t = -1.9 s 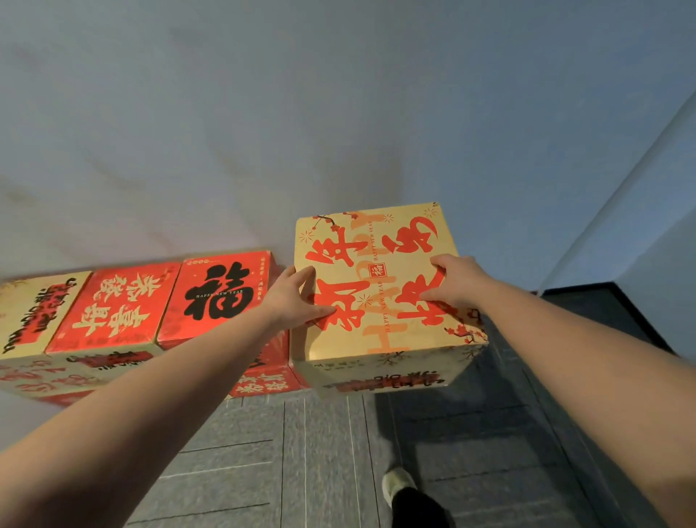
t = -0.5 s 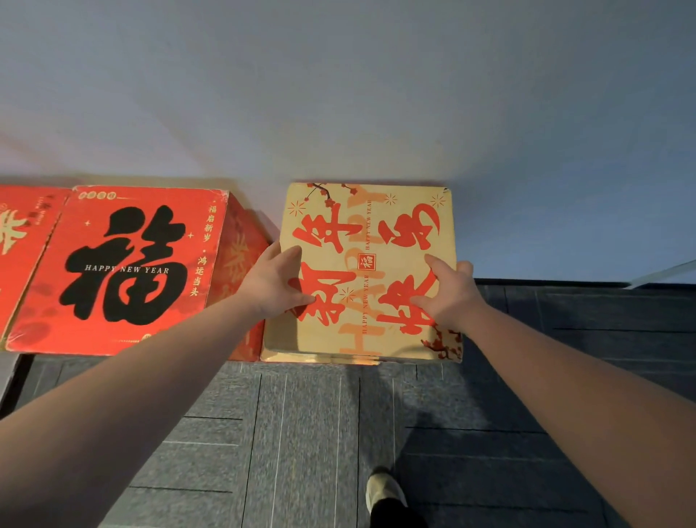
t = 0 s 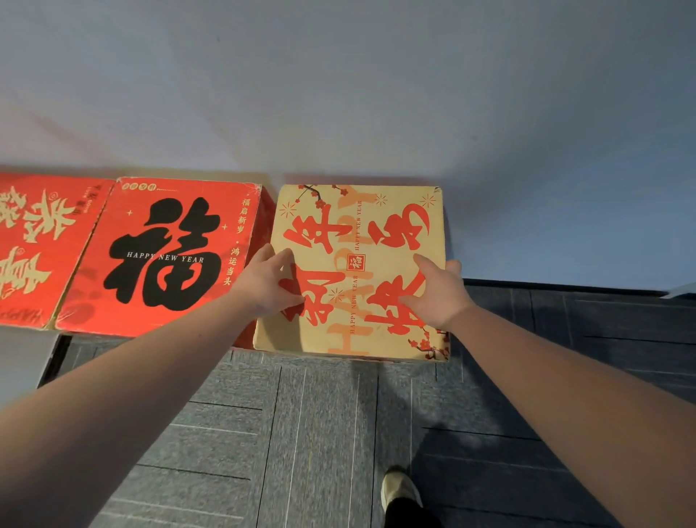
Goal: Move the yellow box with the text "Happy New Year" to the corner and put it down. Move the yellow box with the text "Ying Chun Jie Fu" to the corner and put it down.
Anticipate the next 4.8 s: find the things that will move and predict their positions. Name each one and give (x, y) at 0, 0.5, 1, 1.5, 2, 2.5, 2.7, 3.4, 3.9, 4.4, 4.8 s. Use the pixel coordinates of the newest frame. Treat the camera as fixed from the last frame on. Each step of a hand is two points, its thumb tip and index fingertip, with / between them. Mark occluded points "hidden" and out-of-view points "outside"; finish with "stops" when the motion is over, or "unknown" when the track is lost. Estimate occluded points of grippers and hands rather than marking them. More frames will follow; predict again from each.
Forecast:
yellow Happy New Year box: (356, 271) (340, 271) (335, 270) (333, 286) outside stops
left hand: (306, 297)/(294, 259) (292, 299)/(279, 263) (292, 294)/(275, 253) (266, 288)/(247, 240) unknown
right hand: (400, 292)/(416, 250) (380, 293)/(396, 249) (377, 294)/(390, 249) (411, 283)/(420, 257) unknown

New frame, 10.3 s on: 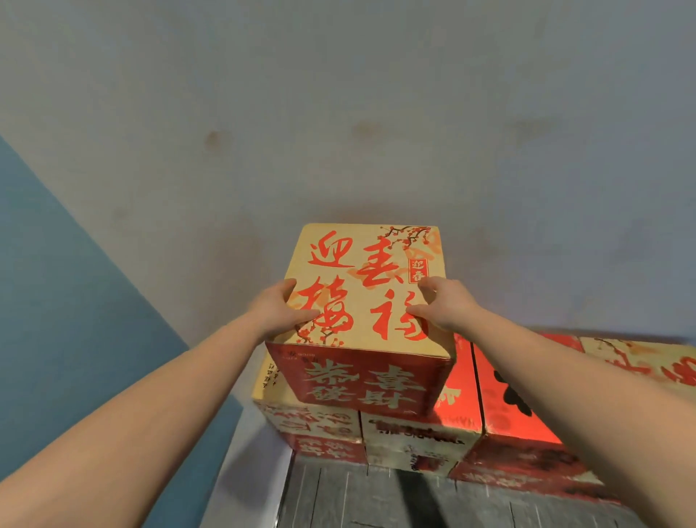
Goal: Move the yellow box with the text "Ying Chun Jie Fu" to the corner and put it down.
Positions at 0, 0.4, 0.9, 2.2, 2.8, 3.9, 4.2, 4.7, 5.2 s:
yellow Ying Chun Jie Fu box with red side: (364, 310) (343, 307) (339, 309) (302, 311) (292, 310) (323, 327) (323, 327) (323, 327) hidden
left hand: (322, 308)/(295, 280) (307, 308)/(288, 285) (304, 316)/(290, 292) (264, 320)/(252, 298) (266, 320)/(257, 295) (209, 381)/(173, 364) outside unknown
right hand: (406, 303)/(419, 281) (380, 305)/(393, 290) (376, 313)/(388, 298) (334, 314)/(347, 299) (323, 313)/(333, 303) (308, 317)/(308, 295) (252, 448)/(249, 412) unknown

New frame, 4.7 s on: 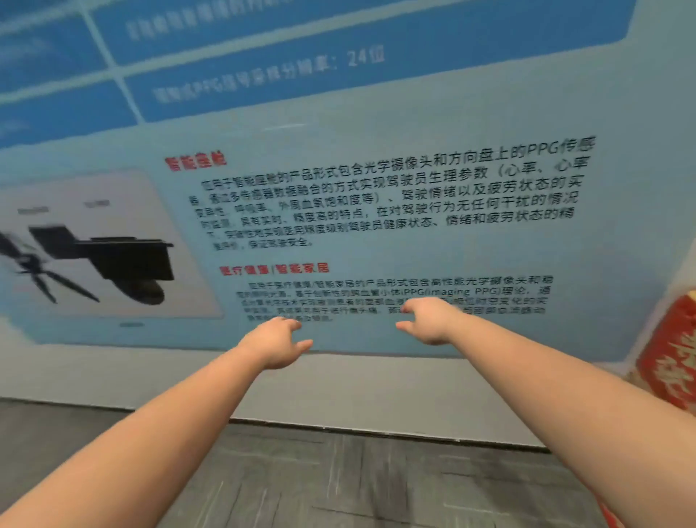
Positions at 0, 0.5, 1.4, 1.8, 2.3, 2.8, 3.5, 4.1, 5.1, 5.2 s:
left hand: (313, 339)/(298, 321) outside outside outside outside outside outside outside outside outside
right hand: (396, 321)/(403, 307) outside outside outside outside outside outside outside outside outside

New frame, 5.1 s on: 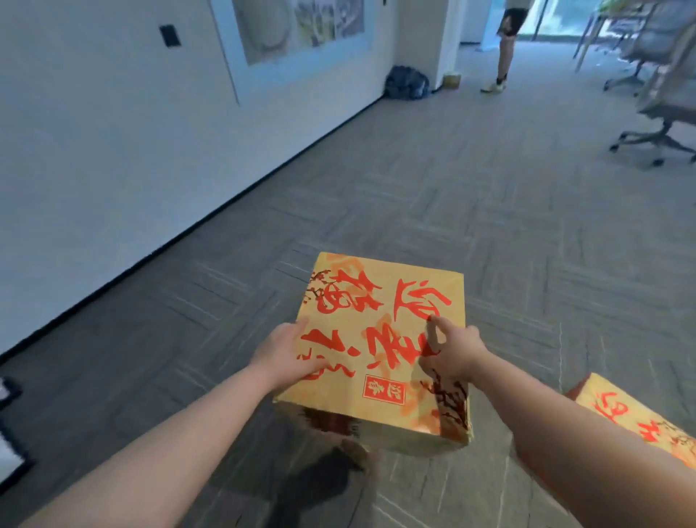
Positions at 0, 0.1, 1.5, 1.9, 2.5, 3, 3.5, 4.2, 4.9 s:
yellow Ying Chun Jie Fu box: (378, 346) (336, 323) hidden hidden hidden hidden hidden hidden hidden
left hand: (332, 360)/(308, 313) (286, 350)/(251, 297) unknown
right hand: (416, 356)/(432, 312) (383, 334)/(395, 283) unknown

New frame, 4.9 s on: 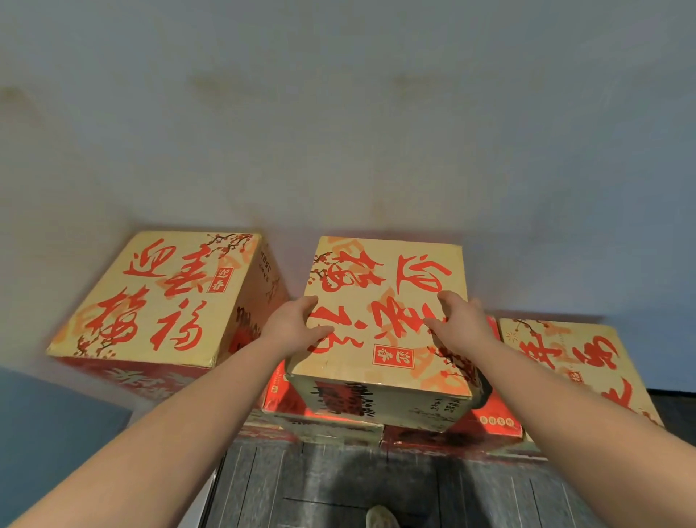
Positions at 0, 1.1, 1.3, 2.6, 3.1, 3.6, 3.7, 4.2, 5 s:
yellow Ying Chun Jie Fu box: (383, 327) (332, 325) (321, 326) (321, 348) (321, 348) (321, 348) hidden hidden hidden
left hand: (333, 325)/(315, 293) (285, 326)/(272, 301) (277, 321)/(264, 291) (179, 395)/(164, 340) outside unknown
right hand: (424, 315)/(440, 292) (366, 311)/(382, 290) (354, 311)/(369, 288) (324, 368)/(343, 331) outside unknown

